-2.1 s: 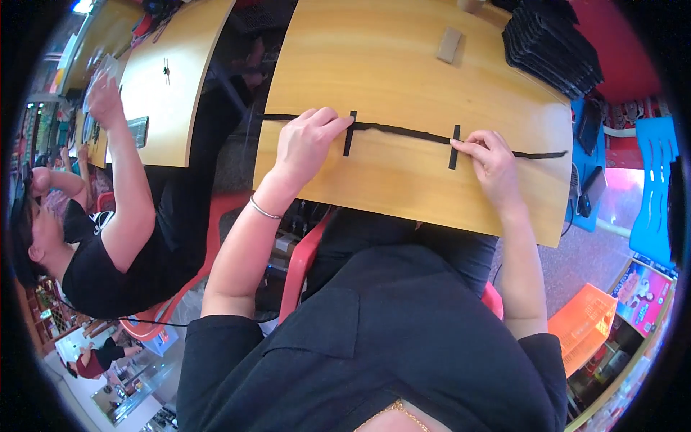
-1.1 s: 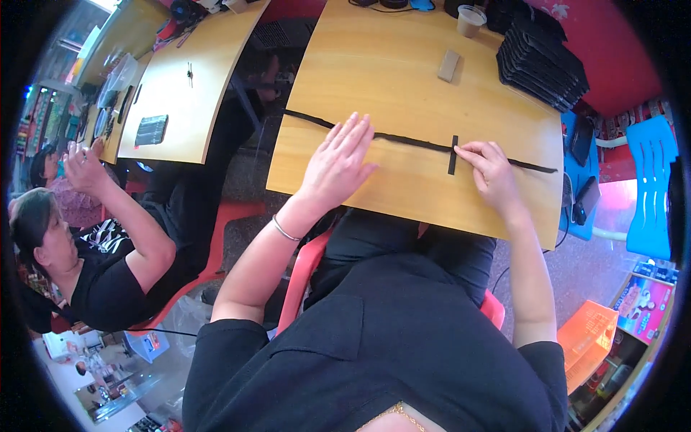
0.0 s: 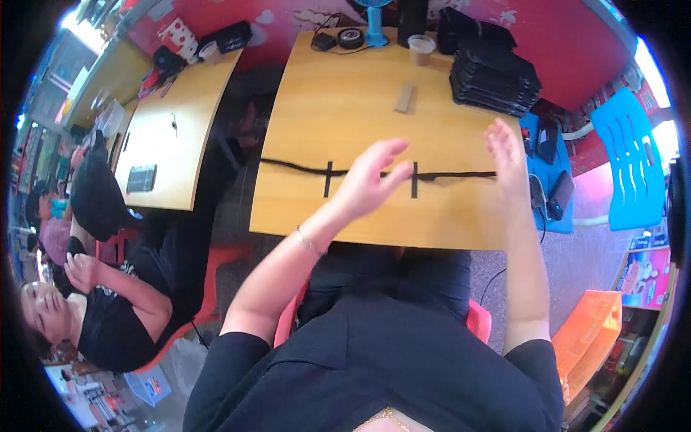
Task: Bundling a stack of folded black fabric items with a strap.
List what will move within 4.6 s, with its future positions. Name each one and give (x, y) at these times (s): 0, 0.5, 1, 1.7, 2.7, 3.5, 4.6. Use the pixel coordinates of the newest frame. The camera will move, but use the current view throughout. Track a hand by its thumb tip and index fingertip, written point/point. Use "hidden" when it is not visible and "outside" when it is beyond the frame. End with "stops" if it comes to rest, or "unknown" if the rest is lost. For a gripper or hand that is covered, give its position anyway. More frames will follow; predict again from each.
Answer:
stack of folded black fabric: (494, 79) (494, 79) (494, 79) (494, 79) (502, 81) (381, 140) (373, 170)
left hand: (411, 165)/(407, 142) (450, 35)/(441, 65) (469, 82)/(444, 57) (472, 42)/(460, 64) (481, 47)/(470, 61) (367, 74)/(377, 89) (372, 104)/(385, 87)
right hand: (496, 134)/(497, 119) (557, 76)/(544, 93) (573, 92)/(566, 86) (574, 92)/(555, 94) (548, 72)/(530, 77) (428, 196)/(412, 189) (433, 214)/(433, 198)

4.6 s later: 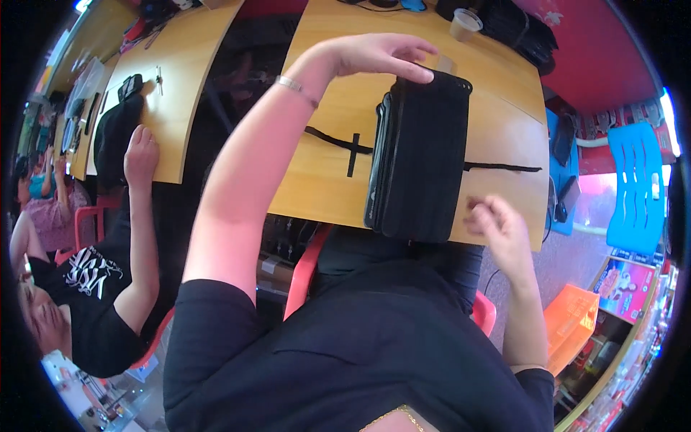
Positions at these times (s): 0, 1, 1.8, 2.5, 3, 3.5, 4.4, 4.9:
long black and gray strap: (365, 150) (365, 150) (361, 148) (362, 147) (374, 148) (398, 124) (400, 139) (404, 145)
left hand: (430, 77)/(436, 57) (383, 91)/(398, 82) (308, 117)/(307, 125) (302, 103)/(304, 100) (382, 105)/(379, 96) (426, 126)/(424, 116) (429, 142)/(437, 133) (417, 140)/(426, 132)
right hand: (478, 213)/(474, 191) (445, 101)/(457, 76) (499, 180)/(502, 168) (531, 179)/(516, 177) (526, 162)/(517, 156) (457, 146)/(457, 108) (452, 155)/(451, 140) (458, 167)/(458, 151)

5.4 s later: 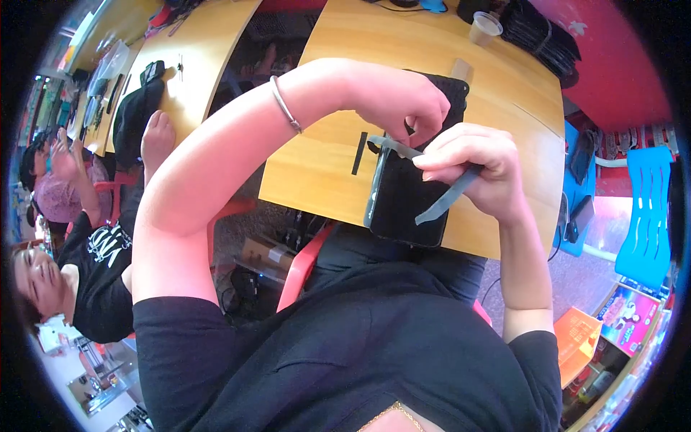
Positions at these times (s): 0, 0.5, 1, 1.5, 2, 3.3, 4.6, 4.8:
long black and gray strap: (398, 148) (400, 145) (401, 147) (386, 146) (396, 149) (436, 158) (469, 168) (469, 168)
left hand: (406, 146)/(422, 138) (413, 148)/(427, 139) (415, 152)/(427, 140) (418, 149)/(442, 134) (418, 150)/(435, 137) (445, 149)/(443, 147) (438, 164)/(466, 165) (437, 166)/(458, 164)
right hand: (429, 175)/(426, 160) (428, 158)/(431, 145) (429, 161)/(432, 147) (406, 151)/(405, 140) (415, 161)/(416, 149) (490, 176)/(496, 165) (476, 181)/(475, 169) (485, 174)/(486, 159)

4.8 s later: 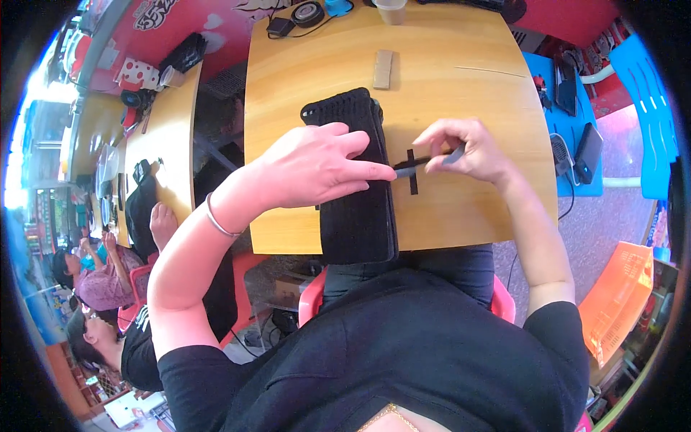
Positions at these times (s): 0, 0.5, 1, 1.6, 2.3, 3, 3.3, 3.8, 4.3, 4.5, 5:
long black and gray strap: (405, 170) (427, 168) (432, 170) (409, 183) (382, 183) (341, 190) (344, 188) (348, 185) (337, 186) (334, 186) (324, 186)
left hand: (365, 184)/(390, 172) (367, 183)/(393, 172) (366, 186)/(391, 169) (373, 185)/(391, 165) (372, 185)/(372, 169) (369, 192)/(368, 162) (368, 190)/(377, 174) (358, 189)/(370, 181) (334, 192)/(338, 185) (328, 194)/(330, 187) (306, 198)/(304, 194)
right hand: (430, 166)/(426, 150) (470, 144)/(472, 138) (466, 171)/(464, 159) (439, 183)/(445, 180) (419, 178)/(426, 175) (385, 177)/(387, 171) (371, 170)/(366, 165) (373, 134)/(348, 121) (372, 177)/(366, 168) stops

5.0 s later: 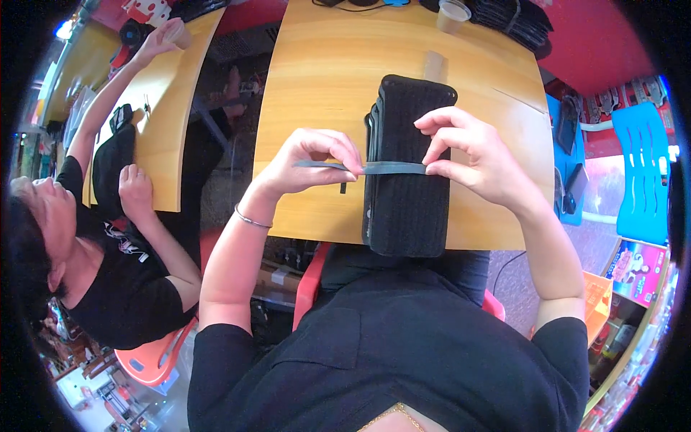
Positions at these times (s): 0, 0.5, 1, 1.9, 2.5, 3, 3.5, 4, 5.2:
stack of folded black fabric: (409, 166) (409, 166) (409, 166) (409, 166) (409, 166) (412, 173) (414, 169) (410, 165) (525, 203)
long black and gray strap: (396, 167) (387, 165) (388, 165) (396, 166) (398, 169) (403, 169) (415, 167) (413, 164) (527, 223)
left hand: (356, 176)/(357, 171) (343, 151)/(350, 153) (351, 161)/(354, 161) (367, 167)/(364, 161) (356, 157)/(358, 143) (376, 222)/(380, 144) (349, 181)/(360, 133) (368, 157)/(369, 113) (468, 109)/(492, 143)

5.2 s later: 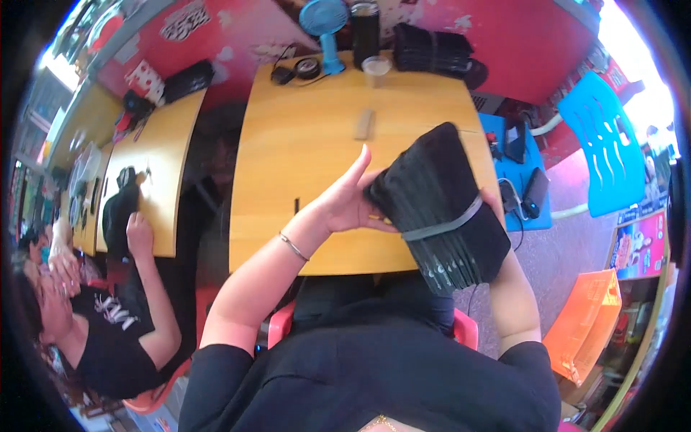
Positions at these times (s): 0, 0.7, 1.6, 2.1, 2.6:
stack of folded black fabric: (441, 208) (454, 202) (459, 12) (437, 16) (429, 11)
long black and gray strap: (448, 226) (463, 203) (470, 13) (442, 14) (437, 11)
left hand: (366, 145)/(405, 168) (409, 180)/(410, 158) outside (412, 2)/(396, 6) (412, 178)/(416, 170)
right hand: (490, 182)/(452, 174) (518, 204)/(496, 155) (504, 9)/(488, 20) (466, 24)/(479, 19) (463, 130)/(459, 124)

